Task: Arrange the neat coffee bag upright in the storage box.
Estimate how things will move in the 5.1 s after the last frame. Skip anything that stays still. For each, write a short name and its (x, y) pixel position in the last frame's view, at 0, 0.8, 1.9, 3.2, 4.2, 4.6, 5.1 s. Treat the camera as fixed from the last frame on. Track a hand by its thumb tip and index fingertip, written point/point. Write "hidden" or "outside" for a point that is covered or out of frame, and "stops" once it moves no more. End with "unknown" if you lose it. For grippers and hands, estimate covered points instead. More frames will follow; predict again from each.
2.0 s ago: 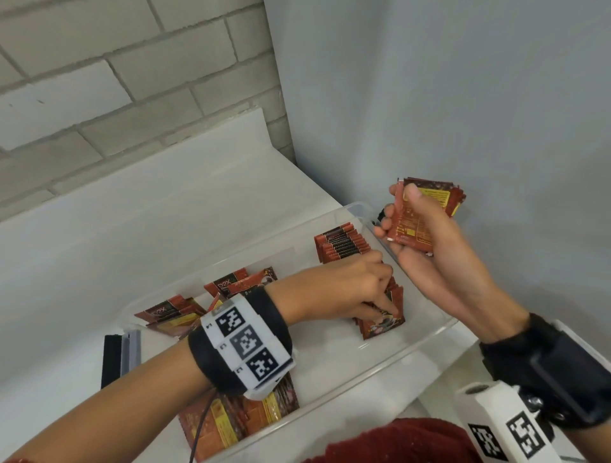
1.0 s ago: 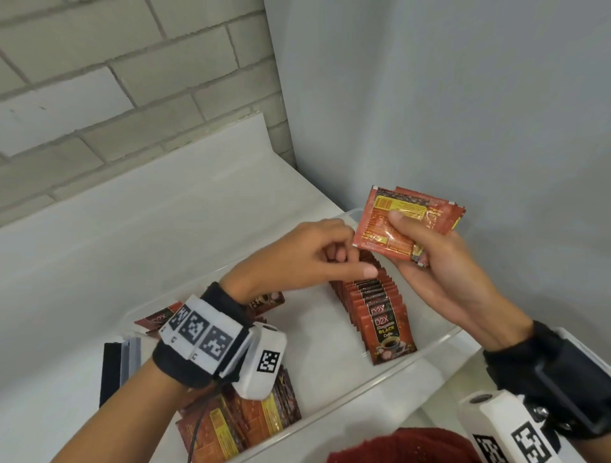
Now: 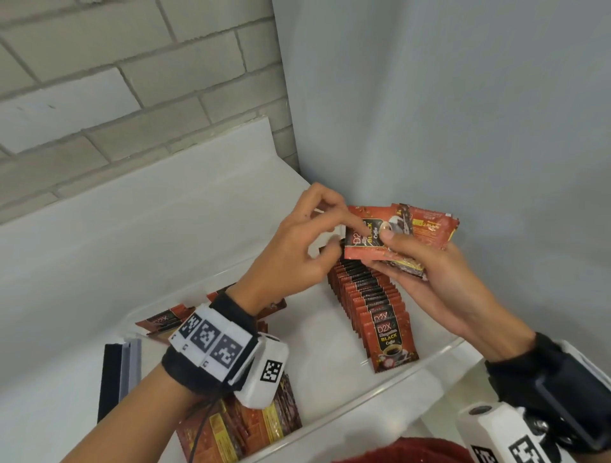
stack of red coffee sachets: (422, 232) (444, 225) (439, 228) (423, 242) (424, 240) (438, 229) (439, 231)
red coffee sachet: (374, 233) (406, 304) (394, 327) (392, 330) (392, 330) (392, 330) hidden
red coffee sachet: hidden hidden hidden (390, 232) (376, 246) (385, 295) (394, 339)
left hand: (340, 235)/(363, 226) (383, 305)/(400, 295) (392, 320)/(388, 324) (379, 230)/(384, 190) (370, 226)/(357, 194) (372, 293)/(385, 281) (393, 341)/(411, 335)
right hand: (383, 235)/(367, 220) (430, 199)/(415, 210) (429, 202)/(408, 207) (388, 228)/(366, 216) (382, 246)/(365, 227) (423, 203)/(413, 210) (433, 199)/(410, 205)

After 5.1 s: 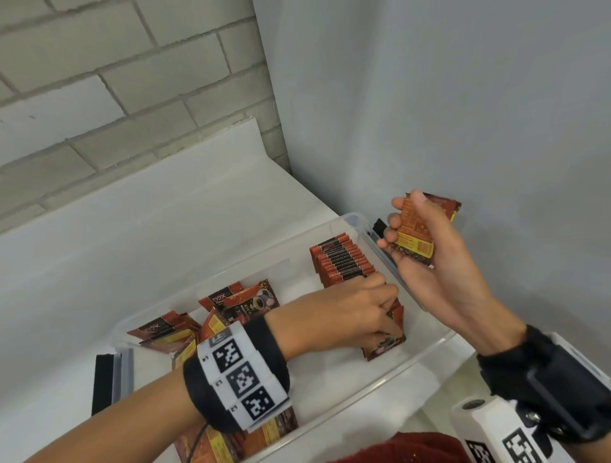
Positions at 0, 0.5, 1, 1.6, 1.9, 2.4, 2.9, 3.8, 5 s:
stack of red coffee sachets: (424, 226) (419, 227) (417, 225) (400, 237) (416, 232) (420, 226) (419, 229) (436, 224) (373, 247)
red coffee sachet: hidden hidden (389, 231) (357, 221) (373, 237) (360, 234) (353, 246) (388, 336) (391, 346)
left hand: (385, 338)/(403, 331) (397, 354)/(411, 339) (352, 261)/(358, 267) (344, 229)/(351, 211) (344, 242)/(358, 237) (363, 244)/(338, 208) (348, 241)/(357, 220) (386, 338)/(407, 328) (337, 208)/(364, 228)
right hand: (416, 195)/(395, 202) (420, 195)/(389, 201) (389, 218)/(369, 205) (412, 198)/(361, 214) (401, 201)/(353, 212) (370, 243)/(366, 223) (373, 240)/(368, 223) (416, 199)/(400, 200) (366, 255)/(355, 234)

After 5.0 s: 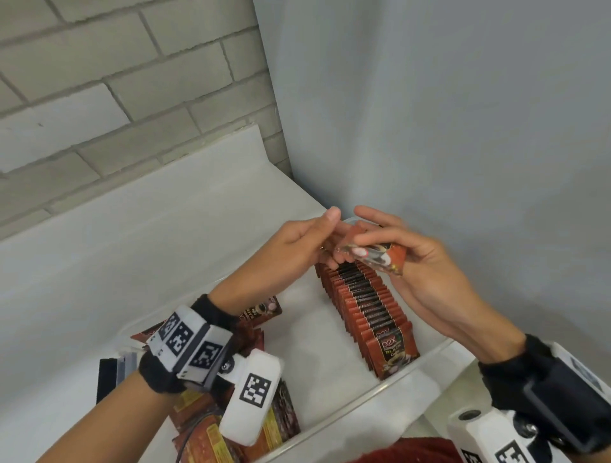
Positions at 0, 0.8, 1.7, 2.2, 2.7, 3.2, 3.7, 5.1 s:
stack of red coffee sachets: (375, 252) (371, 260) (399, 353) (382, 354) (377, 334) (379, 334) (381, 353) hidden
left hand: (339, 213)/(365, 233) (356, 233)/(357, 228) (342, 276)/(341, 304) (342, 283)/(345, 314) (347, 290)/(375, 333) (351, 284)/(375, 327) (331, 277)/(335, 310) (233, 285)/(236, 285)
right hand: (368, 260)/(357, 240) (374, 248)/(367, 249) (360, 332)/(400, 352) (352, 325)/(402, 368) (341, 361)/(385, 389) (347, 362)/(393, 386) (356, 347)/(403, 370) (218, 271)/(217, 282)

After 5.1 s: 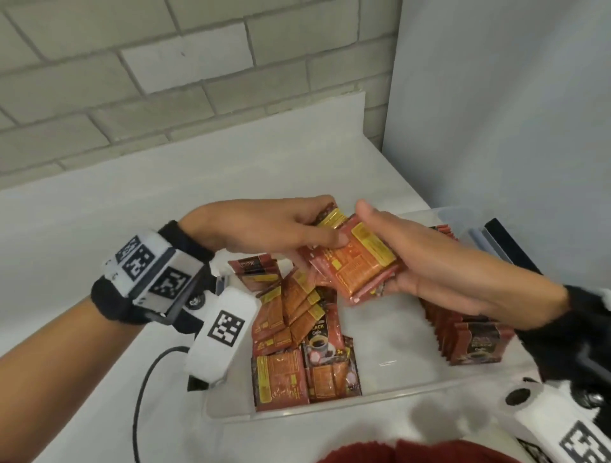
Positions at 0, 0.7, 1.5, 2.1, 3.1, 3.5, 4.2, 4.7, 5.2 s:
bunch of red coffee sachets: (351, 256) (381, 188) (345, 166) (349, 172) (377, 164) (435, 180) (464, 206) (478, 234) (483, 240)
left hand: (346, 237)/(342, 239) (370, 160)/(415, 193) (346, 165)/(357, 154) (354, 179)/(350, 160) (360, 136)/(354, 134) (457, 180)/(408, 123) (474, 244)/(522, 158) (495, 281)/(535, 196) (499, 291)/(521, 189)
right hand: (352, 217)/(327, 231) (378, 184)/(371, 153) (377, 178)/(381, 163) (386, 171)/(394, 148) (399, 160)/(389, 149) (437, 169)/(418, 160) (497, 184)/(428, 205) (443, 232)/(419, 226) (441, 255)/(439, 234)

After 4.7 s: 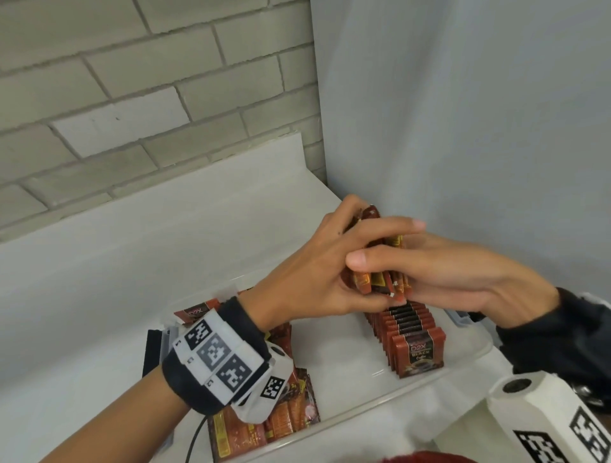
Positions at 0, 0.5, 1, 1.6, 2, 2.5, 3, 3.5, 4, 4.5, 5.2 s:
bunch of red coffee sachets: (376, 258) (388, 260) (402, 256) (413, 256) (425, 250) (465, 237) (430, 240) (413, 246) (414, 253) (418, 260) (438, 241)
red coffee sachet: hidden hidden (377, 254) (380, 245) (386, 267) (413, 320) (431, 351) (435, 356) stops
red coffee sachet: hidden hidden hidden hidden hidden hidden hidden (407, 241) (392, 245) (384, 271) (404, 290)
left hand: (403, 295)/(414, 220) (410, 303)/(411, 212) (371, 257)/(366, 212) (363, 241)/(368, 232) (359, 247)/(375, 252) (400, 324)/(418, 307) (415, 375)/(435, 362) (403, 336)/(414, 330) (375, 254)/(379, 231) (373, 249)/(382, 245) (387, 290)/(397, 270)
right hand: (341, 262)/(328, 257) (356, 279)/(349, 261) (380, 261)/(356, 248) (422, 227)/(370, 246) (395, 262)/(368, 249) (442, 220)/(418, 220) (424, 209)/(394, 218) (404, 233)/(382, 229) (394, 240)/(372, 229) (388, 255)/(364, 248) (431, 209)/(410, 215)

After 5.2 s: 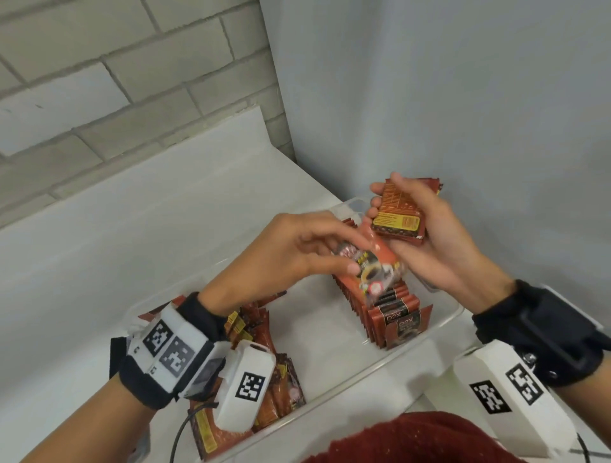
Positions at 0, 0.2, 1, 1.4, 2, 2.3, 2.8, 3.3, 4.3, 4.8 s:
bunch of red coffee sachets: (405, 208) (404, 209) (401, 209) (401, 208) (382, 219) (385, 223) (381, 222) (384, 235) (404, 213) (402, 212)
red coffee sachet: (370, 264) (398, 309) (408, 323) (405, 321) (405, 324) (405, 324) (405, 324) (405, 324) hidden hidden
red coffee sachet: hidden hidden hidden hidden (371, 216) (369, 221) (369, 221) (337, 247) (405, 325) (405, 330)
left hand: (356, 265)/(365, 243) (393, 312)/(411, 289) (406, 330)/(420, 327) (410, 332)/(417, 301) (342, 212)/(344, 207) (355, 230)/(348, 206) (354, 216)/(348, 178) (336, 231)/(342, 225) (403, 332)/(420, 324) (412, 309)/(443, 291)
right hand: (395, 175)/(374, 184) (400, 169)/(373, 184) (395, 173)/(367, 186) (394, 178)/(368, 187) (363, 211)/(343, 201) (360, 214)/(341, 206) (389, 183)/(334, 205) (357, 232)/(332, 227) (392, 173)/(371, 191) (391, 174)/(367, 189)

